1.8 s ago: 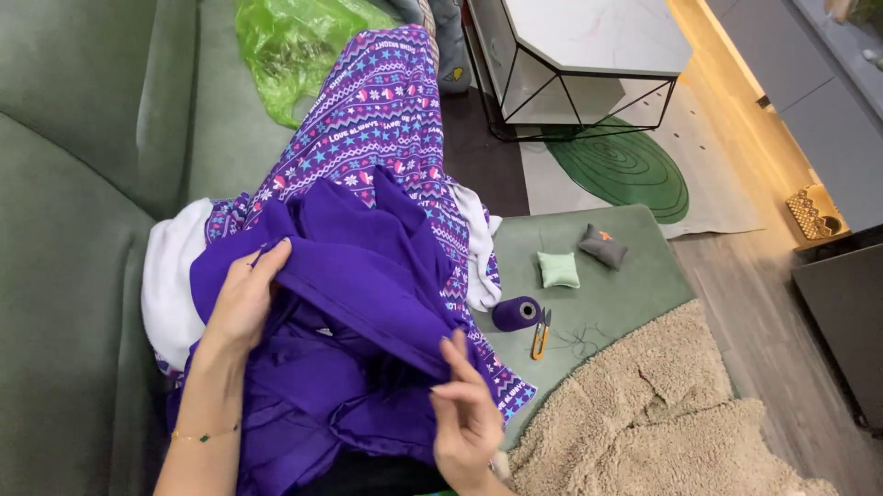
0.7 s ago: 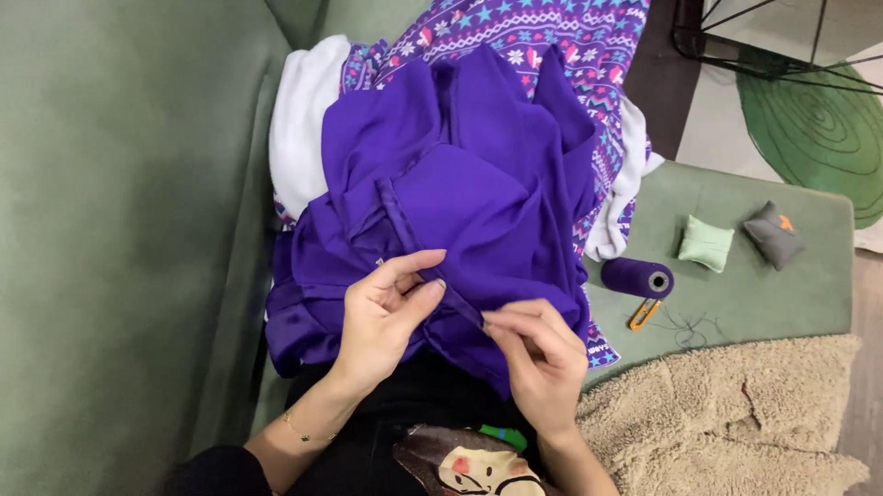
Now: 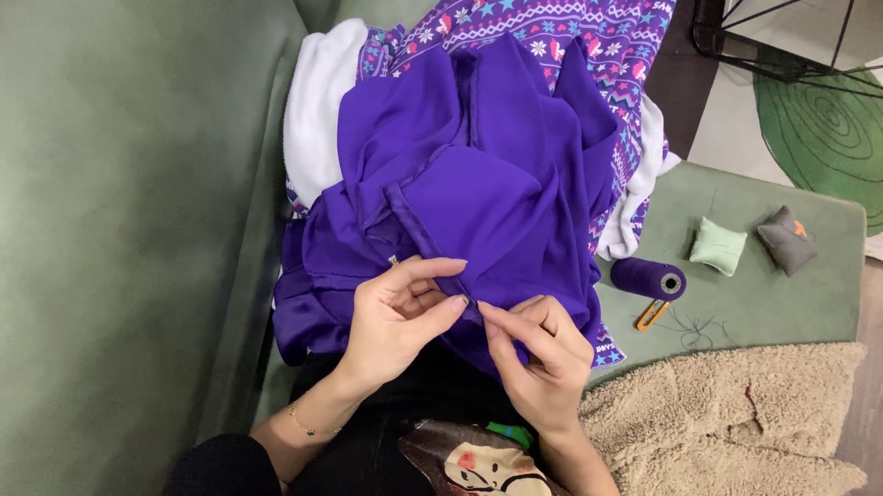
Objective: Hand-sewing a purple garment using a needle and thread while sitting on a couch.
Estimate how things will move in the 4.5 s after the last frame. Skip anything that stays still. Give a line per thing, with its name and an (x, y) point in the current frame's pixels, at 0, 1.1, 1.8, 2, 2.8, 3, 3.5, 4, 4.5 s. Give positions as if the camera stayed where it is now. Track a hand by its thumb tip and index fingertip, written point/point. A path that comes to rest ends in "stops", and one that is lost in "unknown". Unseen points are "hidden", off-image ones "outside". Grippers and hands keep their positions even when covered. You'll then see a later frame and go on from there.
sewing needle with thread: (475, 304) (470, 320) (470, 315) (468, 313) (469, 327) (469, 330) (475, 335) (469, 326) (467, 331)
left hand: (464, 304)/(464, 267) (465, 317)/(464, 281) (458, 303)/(455, 278) (459, 301)/(453, 281) (465, 322)/(462, 285) (463, 325)/(460, 286) (466, 334)/(465, 283) (455, 317)/(450, 283) (458, 322)/(453, 290)
right hand: (490, 314)/(485, 305) (474, 330)/(483, 317) (478, 327)/(483, 317) (476, 326)/(479, 314) (479, 333)/(483, 328) (470, 334)/(482, 330) (469, 339)/(488, 332) (479, 336)/(484, 327) (474, 342)/(481, 334)

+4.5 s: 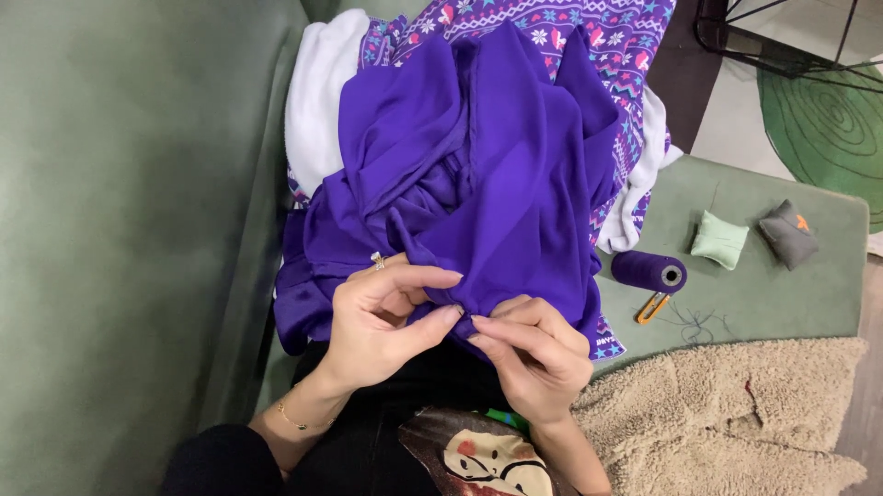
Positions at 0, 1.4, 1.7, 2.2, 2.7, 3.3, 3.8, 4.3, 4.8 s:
left hand: (459, 309)/(454, 277) (466, 329)/(462, 274) (455, 305)/(453, 278) (456, 315)/(456, 277) (456, 317)/(454, 281) (457, 323)/(451, 279) (458, 325)/(457, 279) (458, 328)/(458, 283) (463, 333)/(461, 281)
right hand: (474, 329)/(482, 321) (478, 334)/(488, 331) (484, 332)/(483, 323) (485, 329)/(482, 324) (484, 332)/(479, 326) (487, 336)/(482, 330) (491, 339)/(478, 332) (479, 337)/(475, 332) (485, 332)/(488, 336)

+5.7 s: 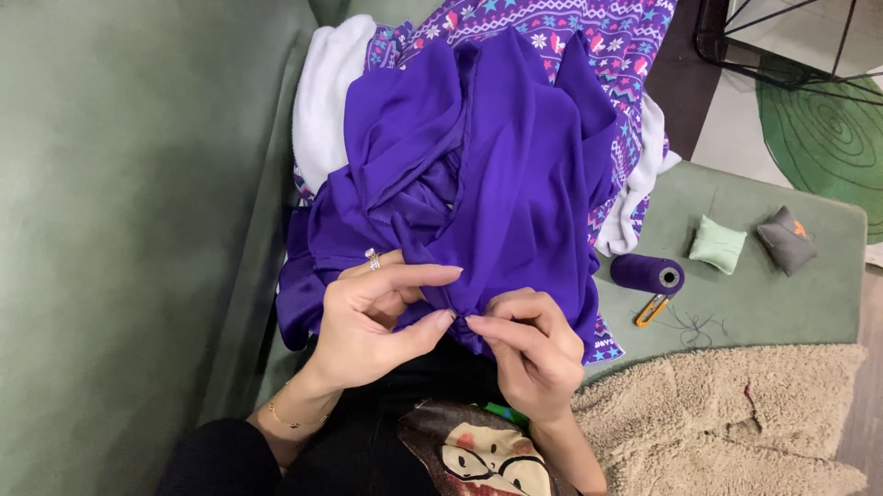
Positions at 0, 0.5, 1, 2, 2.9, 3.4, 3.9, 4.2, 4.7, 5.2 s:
purple garment: (458, 200) (458, 201) (457, 203) (454, 214) (456, 214) (457, 215) (456, 219) (453, 216) stops
sewing needle with thread: (462, 317) (464, 320) (477, 308) (619, 284) (825, 226) (814, 203) (490, 342) (484, 342) (470, 316) (448, 293)
left hand: (453, 313)/(453, 272) (454, 316)/(452, 279) (480, 326)/(479, 279) (467, 320)/(459, 323) (463, 320)/(462, 285) (445, 287)/(433, 284) (466, 270)/(508, 288) (450, 269)/(459, 267) (414, 264)/(341, 223) (432, 297)/(424, 252)
right hand: (484, 319)/(476, 317) (478, 321)/(475, 319) (480, 301)/(478, 302) (705, 217)/(692, 237) outside/(845, 225) (845, 202)/(835, 219) (556, 364)/(559, 372) (502, 336)/(496, 344) (485, 309)/(486, 317) (461, 300)/(459, 291)

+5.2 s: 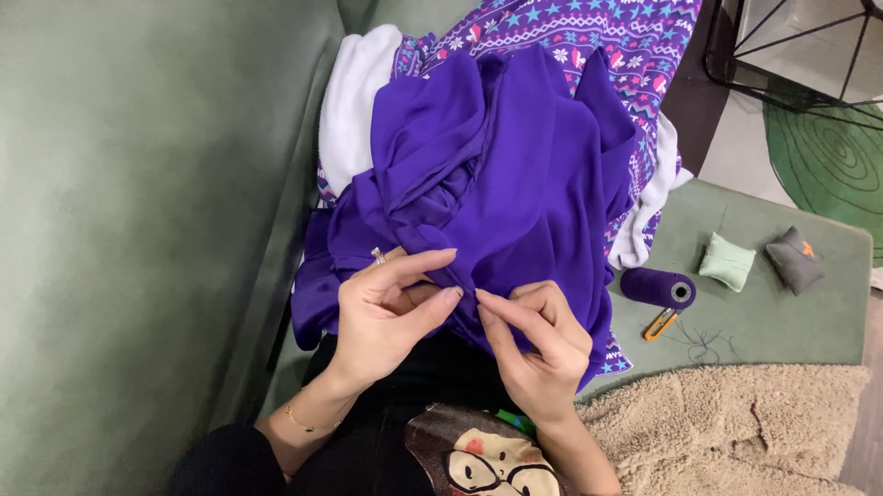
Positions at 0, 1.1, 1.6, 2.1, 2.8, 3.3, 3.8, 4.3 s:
sewing needle with thread: (473, 293) (469, 307) (466, 316) (466, 324) (469, 322) (463, 316) (462, 325) (461, 334)
left hand: (456, 297)/(451, 253) (459, 308)/(456, 264) (461, 316)/(457, 276) (462, 322)/(459, 284) (461, 327)/(453, 270) (450, 308)/(444, 275) (454, 320)/(451, 283) (454, 329)/(452, 287)
right hand: (486, 301)/(485, 292) (482, 312)/(480, 305) (479, 322)/(479, 315) (463, 333)/(477, 325) (470, 328)/(481, 319) (476, 320)/(477, 317) (463, 335)/(475, 325) (454, 344)/(472, 332)

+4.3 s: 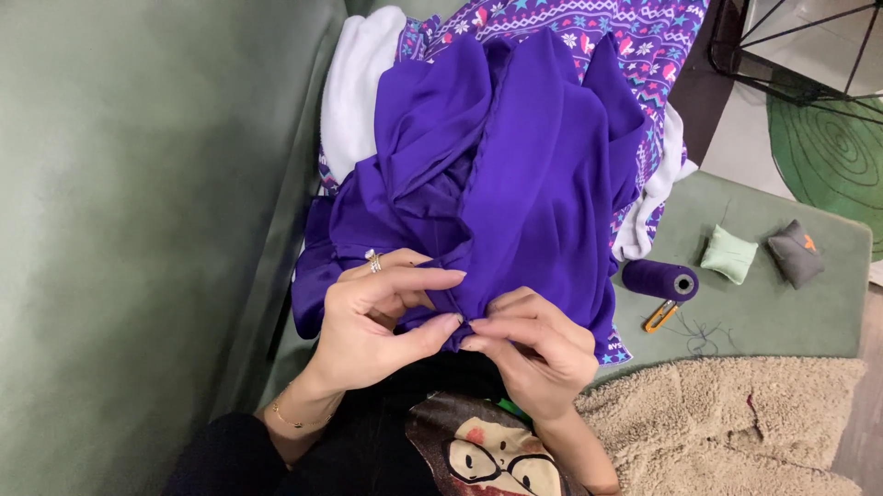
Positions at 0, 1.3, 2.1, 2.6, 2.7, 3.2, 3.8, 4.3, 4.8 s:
purple garment: (480, 204) (482, 205) (482, 205) (483, 206) (485, 206) (487, 206) (489, 207) (486, 209) (489, 221)
sewing needle with thread: (466, 325) (461, 316) (463, 329) (467, 328) (467, 326) (470, 322) (477, 335) (472, 327) (481, 304)
left hand: (459, 320)/(457, 277) (445, 307)/(444, 285) (455, 323)/(455, 293) (463, 322)/(456, 294) (456, 320)/(451, 289) (455, 315)/(434, 265) (461, 335)/(453, 257) (458, 324)/(445, 248) (466, 297)/(448, 220)
right hand: (459, 336)/(477, 324) (468, 324)/(471, 316) (469, 335)/(476, 328) (466, 336)/(480, 325) (471, 331)/(484, 323) (475, 328)/(489, 321) (488, 328)/(494, 333) (495, 331)/(483, 327) (490, 303)/(499, 302)

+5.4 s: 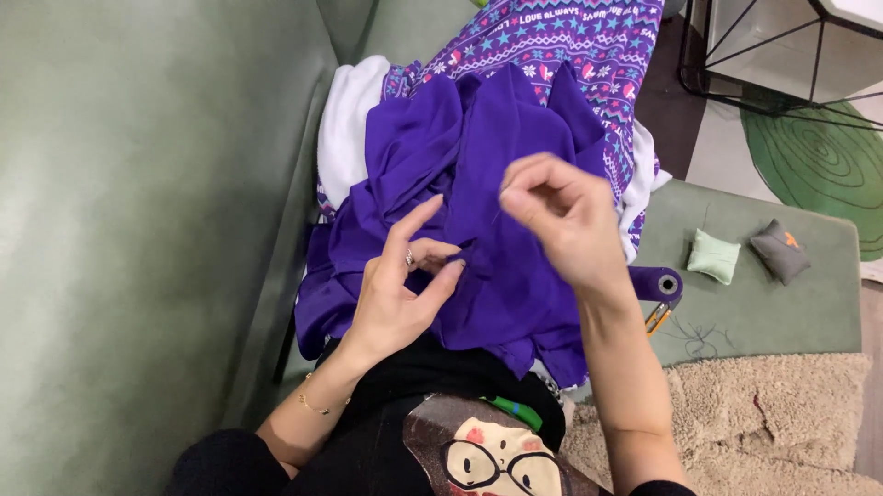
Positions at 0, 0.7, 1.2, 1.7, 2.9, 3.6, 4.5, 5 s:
purple garment: (462, 226) (462, 227) (464, 223) (471, 210) (464, 216) (468, 209) (467, 214) (472, 216)
sewing needle with thread: (502, 190) (565, 84) (608, 45) (688, 15) hidden hidden hidden hidden
left hand: (453, 266)/(434, 199) (466, 289)/(444, 201) (469, 291)/(464, 218) (484, 276)/(477, 285) (492, 144)/(498, 136) (506, 234)/(505, 236) (535, 259)/(543, 256) (490, 202)/(491, 198)
right hand: (502, 192)/(509, 200) (566, 83)/(578, 73) (615, 42)/(625, 42) (701, 17)/(709, 24) (542, 274)/(487, 249) (584, 280)/(578, 282) (573, 307)/(619, 328) (599, 336)/(649, 351)

